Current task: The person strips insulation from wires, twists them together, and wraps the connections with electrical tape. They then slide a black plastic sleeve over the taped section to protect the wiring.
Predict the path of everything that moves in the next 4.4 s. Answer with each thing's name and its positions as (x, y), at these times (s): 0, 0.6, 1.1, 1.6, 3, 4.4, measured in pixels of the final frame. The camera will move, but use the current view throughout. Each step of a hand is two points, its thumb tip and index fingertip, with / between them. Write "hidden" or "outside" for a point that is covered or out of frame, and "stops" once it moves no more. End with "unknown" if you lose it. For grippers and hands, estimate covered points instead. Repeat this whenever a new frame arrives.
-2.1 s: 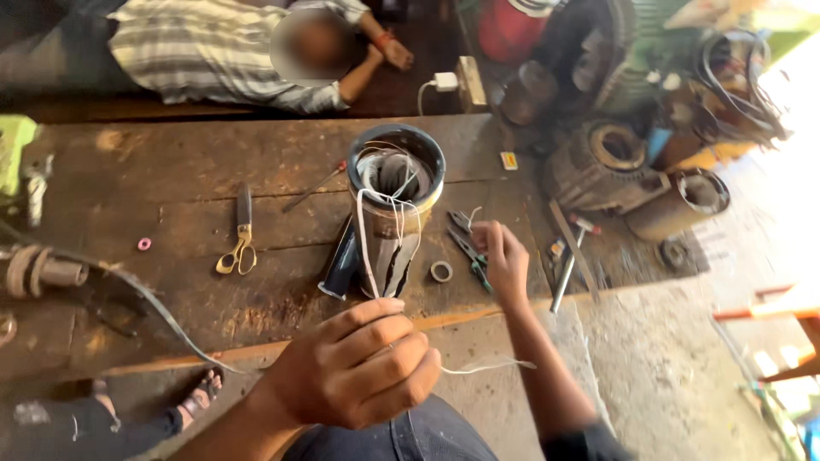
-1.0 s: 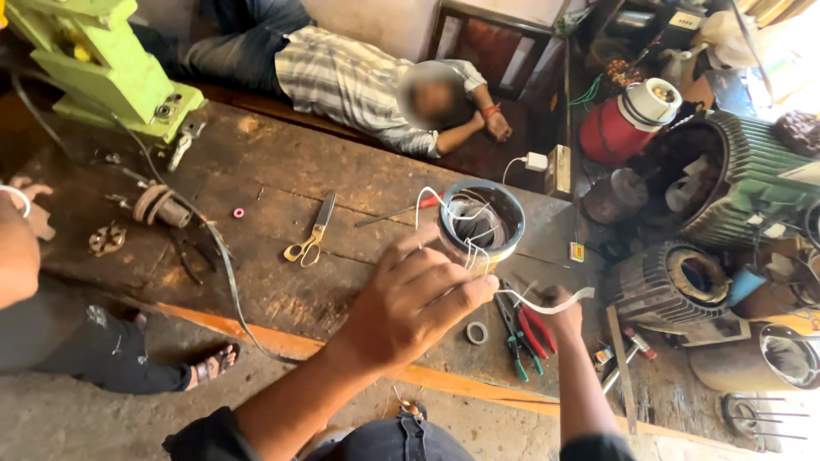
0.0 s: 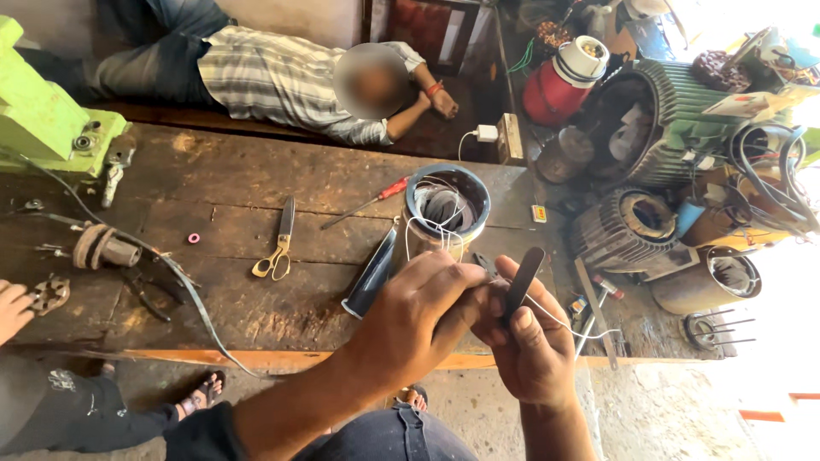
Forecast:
white motor lead wire: (493, 282) (496, 290) (431, 270) (459, 295) (493, 322) (464, 332)
thin metal blade: (520, 286) (516, 290) (532, 325) (733, 328) (529, 296) hidden
left hand: (483, 300)/(480, 280) (488, 307)/(480, 290) (486, 340)/(496, 320) (465, 315)/(463, 300) (488, 336)/(474, 313) (469, 345)/(462, 325)
right hand: (524, 316)/(506, 264) (521, 321)/(504, 278) (548, 355)/(532, 317) (747, 339)/(734, 326) (494, 335)/(527, 277) (663, 352)/(659, 349)

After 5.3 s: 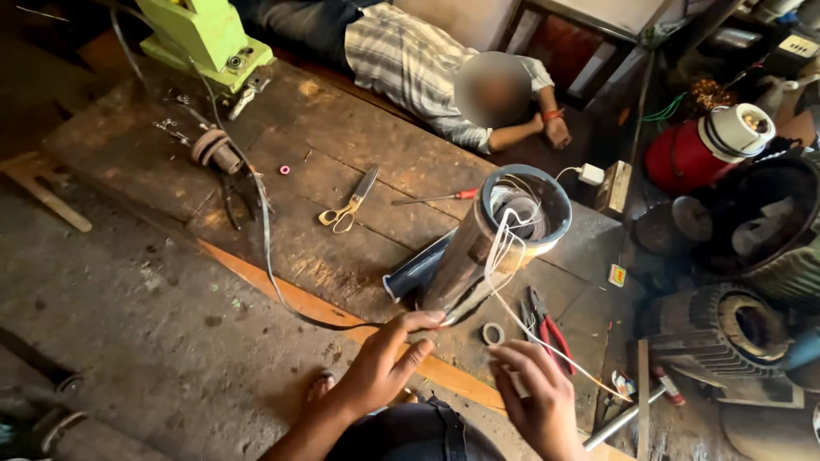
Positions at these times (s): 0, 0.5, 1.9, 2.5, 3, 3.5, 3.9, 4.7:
white motor lead wire: (502, 297) (502, 297) (435, 304) (420, 301) (429, 304) stops
flat black power cable: (269, 262) (250, 269) (206, 241) (212, 238) (216, 229) (212, 233) (215, 230) (221, 222)
left hand: (429, 346)/(432, 324) (425, 397)/(446, 376) (395, 352)/(404, 346) (397, 347)/(402, 340) (392, 349)/(398, 342) (388, 356)/(395, 347) (389, 351)/(395, 342) (388, 359)/(399, 351)
right hand: (493, 366)/(493, 348) (469, 403)/(468, 381) (417, 381)/(416, 369) (384, 387)/(390, 381) (413, 396)/(417, 393) (439, 370)/(443, 370) (427, 370)/(434, 383) (415, 373)/(418, 364)

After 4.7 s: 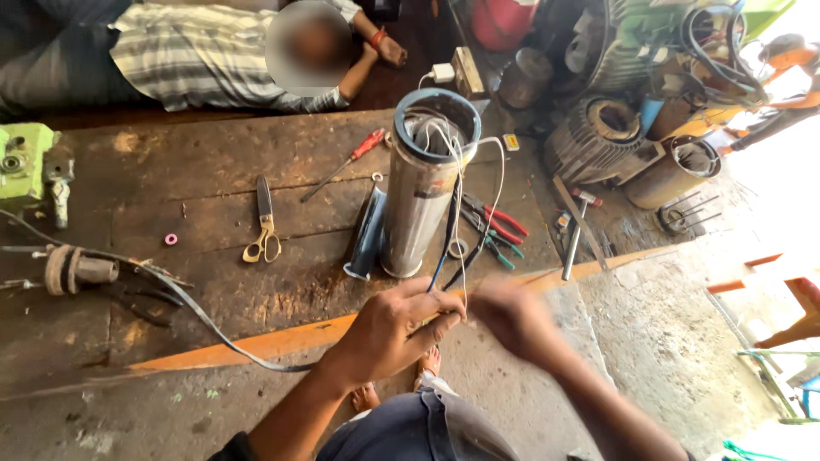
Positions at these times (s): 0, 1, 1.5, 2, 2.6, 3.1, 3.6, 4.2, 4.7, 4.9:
white motor lead wire: (461, 256) (462, 254) (462, 254) (457, 256) (454, 256) (453, 253) (456, 254) (459, 257) (445, 246) (431, 235)
left hand: (455, 326)/(458, 312) (453, 323)/(458, 312) (447, 324)/(456, 311) (454, 318)/(457, 308) (452, 314)/(452, 301) (450, 313)/(451, 301) (451, 317)/(455, 304) (453, 315)/(457, 300) (453, 306)/(446, 296) (444, 292)/(434, 285)
right hand: (471, 321)/(467, 313) (481, 324)/(484, 323) (469, 352)/(464, 349) (471, 377)/(471, 368) (476, 350)/(477, 345) (481, 340)/(482, 335) (488, 315)/(489, 313) (469, 307)/(466, 318) (452, 305)/(460, 299) (441, 305)/(447, 303)

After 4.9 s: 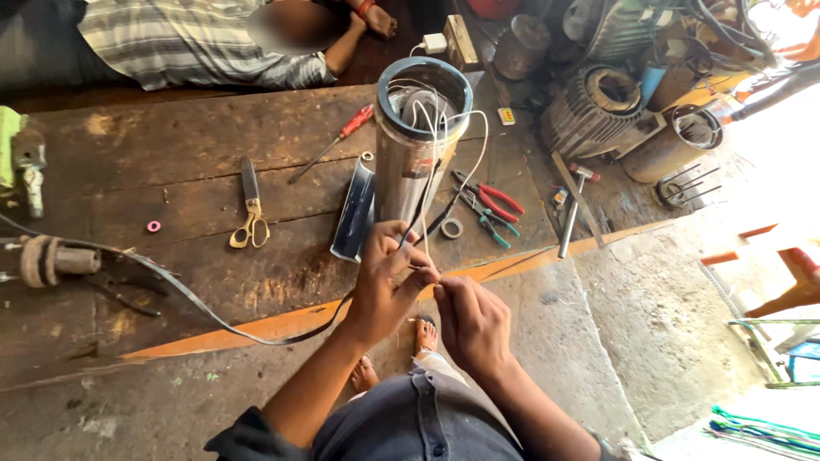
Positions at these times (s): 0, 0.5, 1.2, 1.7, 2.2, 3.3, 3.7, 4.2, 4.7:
white motor lead wire: (425, 218) (442, 220) (442, 220) (442, 220) (442, 220) (442, 220) (452, 214) (457, 217) (466, 219)
flat black power cable: (199, 303) (242, 340) stops
green-handled long-nose pliers: (488, 218) (494, 227) (522, 333) (456, 359) (451, 350) (447, 346) (450, 349) stops
red-handled pliers: (491, 197) (491, 197) (491, 197) (495, 204) (535, 284) (528, 303) (519, 288) (521, 281) (561, 306)
left hand: (439, 277)/(429, 269) (424, 287)/(415, 258) (538, 332)/(538, 319) (451, 362)/(437, 370) (446, 346)/(427, 357) (440, 340)/(418, 351) (443, 346)/(422, 358) (447, 345)/(426, 352) (450, 348)/(428, 355)
right hand: (438, 288)/(443, 287) (493, 251)/(510, 238) (506, 306)/(494, 295) (500, 217)/(503, 209) (536, 303)/(521, 298) (547, 342)/(500, 285) (539, 302)/(519, 263) (541, 299)/(534, 265) (569, 327)/(566, 305)

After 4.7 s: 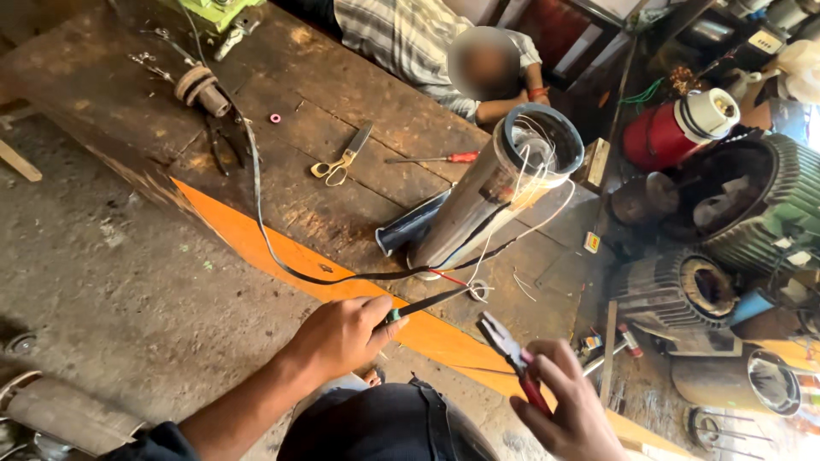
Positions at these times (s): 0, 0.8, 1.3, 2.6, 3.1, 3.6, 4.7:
white motor lead wire: (492, 233) (492, 226) (489, 228) (471, 221) (450, 234) (462, 229) (465, 230)
flat black power cable: (263, 230) (263, 230) (263, 230) (269, 213) (261, 234) stops
green-handled long-nose pliers: (404, 311) (404, 314) (407, 314) (479, 351) (473, 349) (432, 296) (431, 292)
red-handled pliers: (519, 362) (507, 323) (506, 360) (546, 299) stops
left hand: (399, 326)/(378, 319) (403, 329)/(382, 332) (401, 323)/(380, 317) (456, 273)/(458, 272) (403, 303)/(395, 296) (411, 305)/(413, 301) (414, 300)/(414, 299)
right hand: (514, 398)/(526, 377) (516, 345)/(525, 345) (506, 385)/(495, 369) (464, 363)/(469, 332) (464, 366)/(463, 339) (466, 310)/(440, 274) (435, 305)/(433, 281)

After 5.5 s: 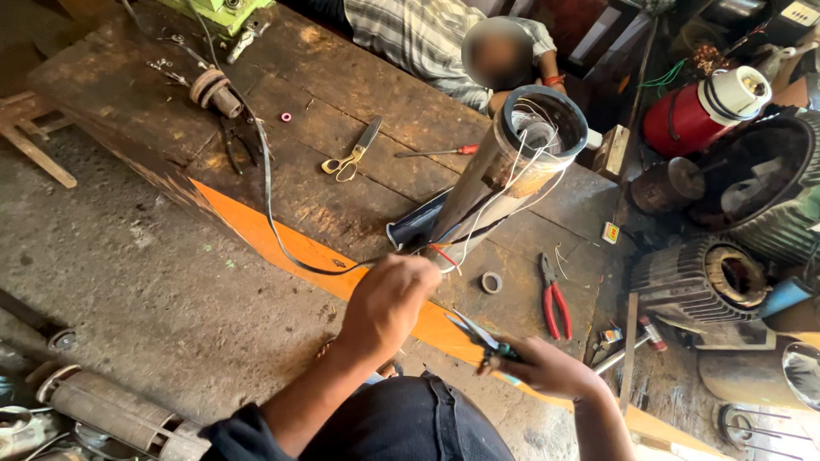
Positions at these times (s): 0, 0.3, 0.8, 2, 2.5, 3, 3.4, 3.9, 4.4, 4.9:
white motor lead wire: (478, 218) (478, 218) (463, 212) (528, 197) (551, 226) (506, 195) (516, 196) (516, 200) (518, 213) (514, 203)
flat black power cable: (272, 224) (272, 224) (272, 212) (227, 152) (244, 129) (231, 129) (237, 108) (252, 122) (259, 127) (253, 121)
green-handled long-nose pliers: (491, 343) (553, 315) (550, 290) stops
left hand: (423, 273)/(424, 265) (423, 298)/(424, 294) (448, 278)/(446, 264) (428, 263)/(463, 251) (419, 247)/(454, 231) (414, 268)/(418, 238) (417, 254)/(426, 233) (437, 258)/(432, 243) (403, 263)/(412, 247) (406, 254)/(420, 242)
right hand: (492, 366)/(479, 357) (545, 319)/(560, 299) (502, 272)/(495, 248) (546, 217)/(522, 202) (545, 251)/(540, 239) (463, 260)/(473, 229) (454, 260)/(452, 234) (467, 262)/(458, 236) (532, 258)/(535, 251) (478, 278)/(480, 276)

